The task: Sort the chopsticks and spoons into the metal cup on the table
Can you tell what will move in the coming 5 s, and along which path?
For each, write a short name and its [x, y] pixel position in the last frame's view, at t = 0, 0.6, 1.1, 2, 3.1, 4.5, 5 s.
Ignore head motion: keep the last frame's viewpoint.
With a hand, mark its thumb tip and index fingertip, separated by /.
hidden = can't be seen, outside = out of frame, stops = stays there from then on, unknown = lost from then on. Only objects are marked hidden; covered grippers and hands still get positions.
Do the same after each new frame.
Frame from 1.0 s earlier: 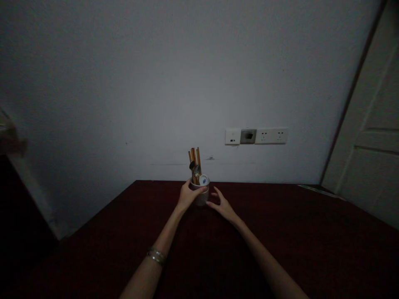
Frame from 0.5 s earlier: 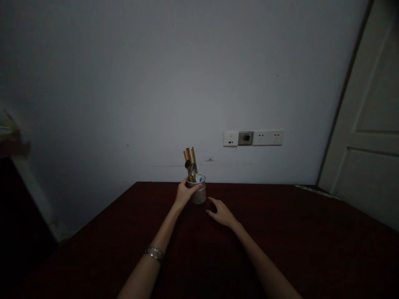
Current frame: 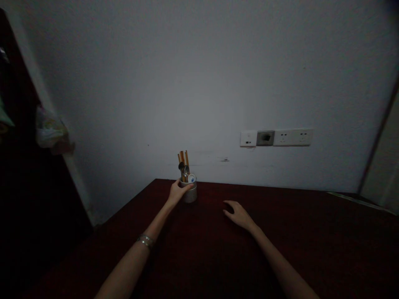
metal cup: [190, 192] [160, 198] [162, 201] stops
slender metal spoon: [182, 170] [182, 170] [182, 170] [182, 170] [182, 170] [138, 168] [135, 213]
left hand: [191, 185]/[188, 180] [163, 192]/[160, 186] [165, 194]/[161, 188] [168, 196]/[163, 188] [154, 192]/[155, 192] [136, 163]/[139, 164] [142, 203]/[140, 205]
right hand: [225, 211]/[224, 202] [225, 211]/[224, 205] [225, 212]/[225, 205] [225, 214]/[224, 208] [189, 194]/[190, 184] [161, 195]/[164, 187] [161, 195]/[164, 189]

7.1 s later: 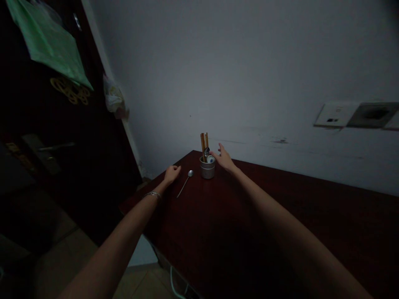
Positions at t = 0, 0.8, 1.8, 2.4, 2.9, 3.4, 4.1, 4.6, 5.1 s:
large metal spoon: [208, 153] [206, 153] [206, 142] [211, 185] stops
white ceramic soup spoon: [211, 160] [211, 160] [211, 160] [211, 160] [211, 160] [211, 160] [209, 160] [209, 160] [218, 145]
right hand: [211, 152]/[218, 143] [207, 149]/[206, 150] [225, 135]/[222, 133] [227, 183]/[224, 181] [225, 183]/[223, 182] [228, 173]/[226, 175] [210, 156]/[211, 157] [209, 155]/[210, 156] [227, 138]/[226, 139]

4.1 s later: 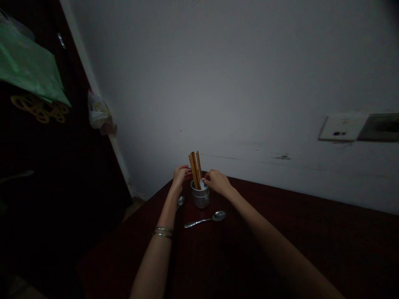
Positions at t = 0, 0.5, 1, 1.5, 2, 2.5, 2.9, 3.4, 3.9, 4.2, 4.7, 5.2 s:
white ceramic soup spoon: [203, 184] [202, 185] [213, 167] [225, 179] [226, 185] stops
wooden chopstick: hidden hidden hidden hidden hidden hidden hidden hidden hidden [190, 167] [185, 157] [206, 165]
wooden chopstick: hidden hidden hidden hidden hidden hidden hidden hidden hidden [192, 167] [187, 155] [208, 164]
right hand: [204, 179]/[205, 180] [202, 179]/[204, 180] [222, 158]/[221, 158] [235, 177]/[233, 178] [236, 183]/[235, 183] [236, 185]/[235, 184] [236, 185]/[236, 185] [236, 183]/[237, 184] [238, 180]/[238, 181] [237, 172]/[236, 173] [233, 154]/[230, 152] [207, 167]/[205, 171]

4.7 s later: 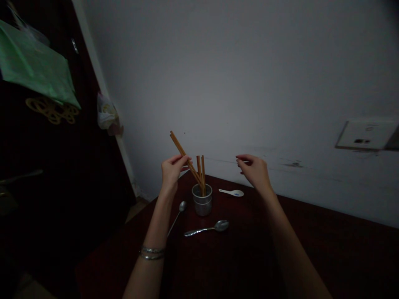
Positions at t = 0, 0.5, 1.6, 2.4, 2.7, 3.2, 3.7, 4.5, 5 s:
wooden chopstick: [186, 162] [208, 172] [190, 261] [189, 266] [189, 269] stops
wooden chopstick: [188, 161] [210, 171] [242, 221] [237, 224] stops
wooden chopstick: hidden hidden hidden hidden hidden hidden hidden [199, 172] [189, 155]
wooden chopstick: hidden hidden hidden hidden hidden hidden hidden [200, 172] [192, 155]
left hand: [188, 156]/[189, 157] [209, 161]/[209, 162] [202, 266]/[200, 261] [200, 276]/[202, 267] [199, 275]/[200, 269] [205, 213]/[202, 210] [203, 176]/[200, 174] [202, 170]/[203, 174] [192, 150]/[194, 152]
right hand: [238, 160]/[235, 158] [210, 175]/[208, 178] [240, 219]/[243, 221] [236, 223]/[238, 224] [236, 224]/[238, 224] [235, 221]/[238, 224] [239, 208]/[241, 211] [237, 208]/[239, 212] [242, 204]/[241, 207]

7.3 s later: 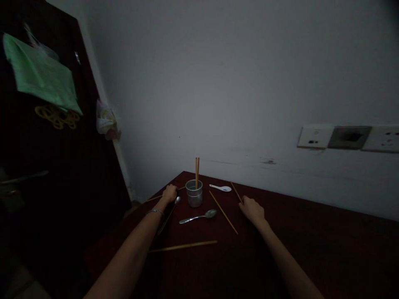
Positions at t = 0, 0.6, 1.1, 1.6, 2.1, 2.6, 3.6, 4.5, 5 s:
wooden chopstick: [196, 172] [196, 172] [196, 172] [196, 172] [196, 172] [196, 172] hidden [215, 165] [213, 169]
wooden chopstick: [198, 172] [198, 172] [198, 172] [198, 172] [198, 172] [198, 172] hidden [219, 166] [225, 177]
left hand: [176, 190]/[178, 192] [182, 188]/[184, 188] [184, 189]/[185, 190] [170, 189]/[173, 189] [163, 205]/[162, 208] [184, 175]/[184, 173] unknown
right hand: [242, 204]/[243, 204] [242, 201]/[243, 202] [241, 200]/[242, 200] [242, 201]/[243, 201] [250, 199]/[248, 199] [251, 200]/[248, 200] [248, 200]/[246, 201] [240, 171]/[236, 169] [220, 180]/[219, 180]

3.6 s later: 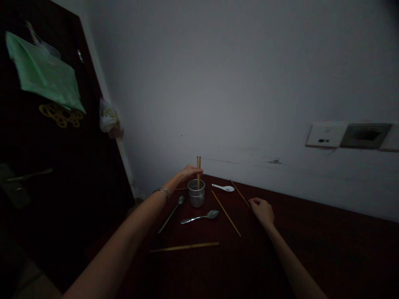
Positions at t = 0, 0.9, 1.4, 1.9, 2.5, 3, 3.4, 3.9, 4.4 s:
wooden chopstick: hidden [217, 165] [216, 169] [163, 194] [148, 220] [143, 222] [141, 225] [138, 229] [137, 231]
wooden chopstick: hidden [222, 165] [228, 178] [246, 209] [240, 213] [241, 211] [245, 212] [245, 213] [248, 219]
right hand: [251, 201]/[249, 202] [244, 171]/[239, 169] [223, 180]/[222, 181] [239, 206]/[241, 205] [244, 215]/[242, 214] [245, 215]/[242, 213] [246, 214]/[245, 211] [243, 210]/[241, 206] [209, 246]/[204, 236]

